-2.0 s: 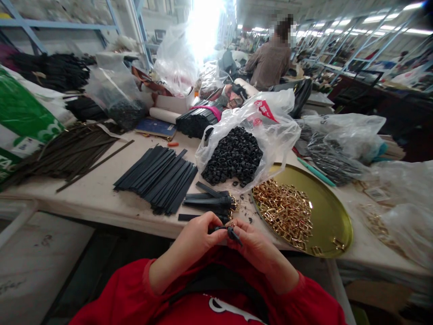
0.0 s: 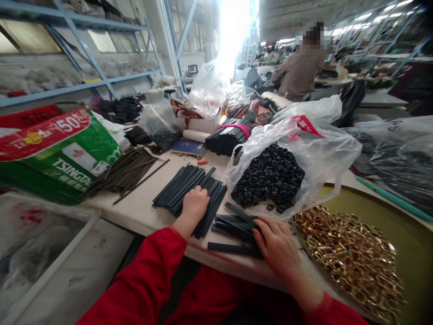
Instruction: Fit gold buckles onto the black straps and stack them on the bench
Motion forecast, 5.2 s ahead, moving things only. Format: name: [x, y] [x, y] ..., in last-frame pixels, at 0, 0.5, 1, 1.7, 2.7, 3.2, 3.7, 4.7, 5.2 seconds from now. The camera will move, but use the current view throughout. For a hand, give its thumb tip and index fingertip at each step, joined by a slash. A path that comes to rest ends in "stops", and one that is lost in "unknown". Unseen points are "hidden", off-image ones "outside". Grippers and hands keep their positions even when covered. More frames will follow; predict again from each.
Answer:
black strap: hidden [219, 191] [241, 246] [264, 248] [263, 257] [261, 233] [267, 237] [268, 244] [269, 258]
gold buckle: hidden hidden hidden hidden hidden hidden [311, 220] [279, 252] [278, 250]
small black keeper loop: hidden [272, 205] [273, 215] [277, 236] [269, 256] hidden hidden hidden hidden
left hand: [211, 198]/[207, 197] [219, 198]/[222, 190] [258, 231]/[257, 238] [262, 254]/[259, 259] [264, 260]/[262, 269] [265, 240]/[264, 250] [273, 241]/[270, 252] [266, 250]/[267, 262] [266, 264]/[265, 277]
right hand: [256, 231]/[254, 222] [277, 205]/[273, 202] [276, 208]/[271, 210] [281, 230]/[281, 239] [275, 255]/[273, 247] [306, 221]/[302, 220] [316, 223]/[315, 226] [279, 256]/[280, 249] [283, 255]/[281, 249]

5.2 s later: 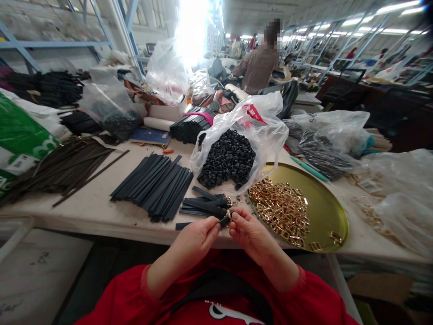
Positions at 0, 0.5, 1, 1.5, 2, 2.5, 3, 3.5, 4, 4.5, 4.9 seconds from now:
black strap: [223, 222] [227, 216] [229, 218] [228, 215] [216, 200] [218, 205] [222, 213] [219, 223] [225, 224] [224, 232] [220, 217]
gold buckle: [229, 214] [223, 224] [225, 224] [221, 216] [221, 216] [220, 216] [219, 215] [225, 219] [242, 221] [241, 236] [237, 218]
small black keeper loop: hidden hidden hidden hidden [235, 184] [227, 201] [224, 212] hidden hidden hidden hidden
left hand: [220, 227]/[220, 238] [224, 226]/[222, 232] [226, 229]/[220, 233] [229, 222]/[217, 228] [217, 204]/[216, 208] [220, 207]/[221, 214] [220, 217]/[221, 210] [221, 223]/[216, 224] [228, 230]/[227, 227] [233, 239]/[229, 230] [219, 224]/[221, 211]
right hand: [232, 216]/[232, 213] [228, 217]/[228, 224] [229, 219]/[227, 225] [226, 217]/[228, 222] [236, 186]/[236, 188] [230, 197]/[227, 198] [228, 210]/[225, 213] [226, 223]/[223, 225] [230, 220]/[230, 217] [230, 234]/[222, 228] [227, 215]/[219, 208]

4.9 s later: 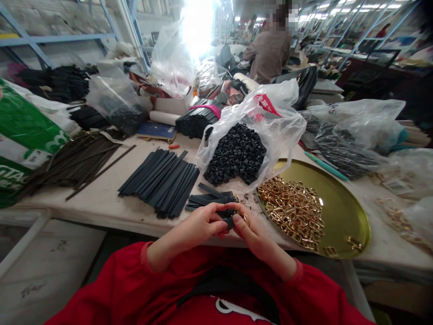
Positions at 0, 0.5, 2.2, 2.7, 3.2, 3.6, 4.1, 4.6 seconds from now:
black strap: [227, 218] [220, 223] hidden hidden hidden hidden hidden hidden
bundle of buckled black straps: [211, 198] [211, 198] outside hidden hidden hidden hidden hidden
black strap: hidden hidden hidden hidden hidden hidden [184, 203] [193, 227]
left hand: [226, 225]/[228, 210] [222, 219]/[227, 201] unknown
right hand: [235, 216]/[226, 208] [231, 212]/[221, 200] outside unknown

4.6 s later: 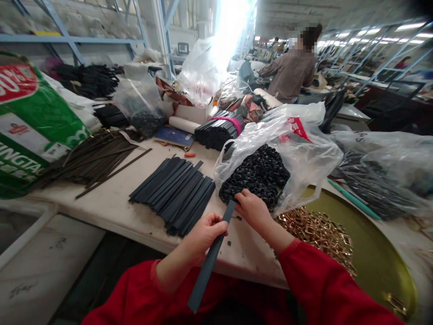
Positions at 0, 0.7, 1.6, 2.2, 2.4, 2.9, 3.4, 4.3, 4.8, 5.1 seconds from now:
black strap: [212, 255] [219, 257] [242, 243] [250, 248] [254, 250] [255, 247] [252, 245] [265, 253] [270, 253] [250, 243]
gold buckle: hidden hidden hidden hidden hidden hidden hidden [298, 251] [284, 259] [266, 257]
small black keeper loop: hidden [245, 207] [256, 227] [258, 237] [256, 247] [258, 243] [253, 243] hidden hidden hidden
left hand: [229, 225]/[224, 226] [232, 241]/[236, 238] [243, 240]/[241, 249] [248, 252]/[246, 261] [256, 251]/[252, 263] [256, 252]/[257, 263] [255, 250]/[257, 260] [261, 256]/[259, 266] [279, 264]/[271, 263] [262, 253]/[259, 253]
right hand: [236, 204]/[238, 202] [250, 212]/[245, 208] [259, 227]/[258, 222] [264, 241]/[255, 229] [261, 250]/[250, 240] [265, 242]/[268, 226] [258, 242]/[248, 235] [307, 253]/[307, 255] [284, 264]/[277, 242] [270, 274]/[259, 242]

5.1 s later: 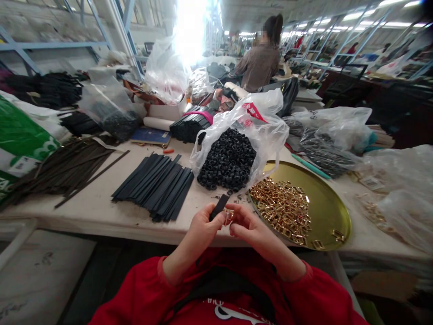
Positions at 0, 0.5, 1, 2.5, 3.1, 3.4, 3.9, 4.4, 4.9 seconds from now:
black strap: [217, 209] [220, 211] [220, 217] [219, 216] [229, 224] [228, 221] [229, 224] [230, 227] [230, 228]
gold buckle: [229, 216] [226, 217] [230, 213] [229, 216] [225, 226] [223, 224] [224, 228] stops
left hand: [225, 214]/[225, 216] [220, 214]/[223, 222] [218, 221]/[221, 230] [218, 220]/[221, 227] [226, 230]/[228, 240] [226, 230]/[225, 236] [226, 231]/[225, 239] [229, 233]/[228, 243] [227, 232]/[226, 242]
right hand: [230, 226]/[224, 207] [227, 218]/[228, 214] [233, 215]/[233, 211] [232, 217]/[232, 214] [227, 226]/[227, 226] [226, 225]/[229, 227] [231, 222]/[231, 229] [235, 221]/[235, 231] [234, 225]/[234, 229]

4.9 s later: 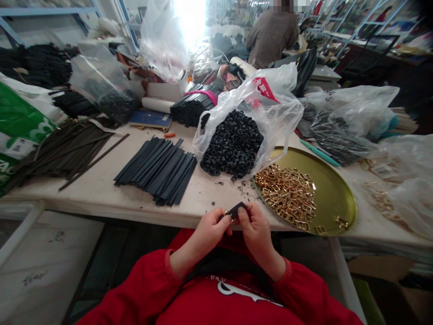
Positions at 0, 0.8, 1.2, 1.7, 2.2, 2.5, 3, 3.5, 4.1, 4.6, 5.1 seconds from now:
black strap: [234, 212] [227, 205] [217, 192] [220, 191] [222, 204] [227, 204] [222, 214] [227, 216] [227, 218] [231, 229] [232, 230]
gold buckle: [228, 215] [222, 204] hidden hidden hidden [224, 206] [227, 210] [237, 209] hidden hidden hidden
small black keeper loop: hidden hidden [232, 176] [225, 189] [226, 200] hidden hidden hidden hidden hidden hidden
left hand: [231, 216]/[230, 226] [230, 210]/[223, 206] [218, 195]/[220, 200] [219, 192]/[222, 198] [225, 206]/[229, 206] [221, 208]/[222, 195] [225, 213]/[223, 211] [230, 216]/[228, 216] [228, 221]/[225, 220] [233, 230]/[231, 230] [232, 229]/[232, 233]
right hand: [239, 209]/[238, 213] [228, 205]/[229, 213] [230, 177]/[233, 179] [227, 191]/[229, 192] [228, 200]/[228, 197] [229, 203]/[227, 203] [229, 215]/[226, 215] [231, 211]/[236, 216] [229, 215]/[233, 216] [234, 229]/[237, 230] [235, 228]/[237, 229]

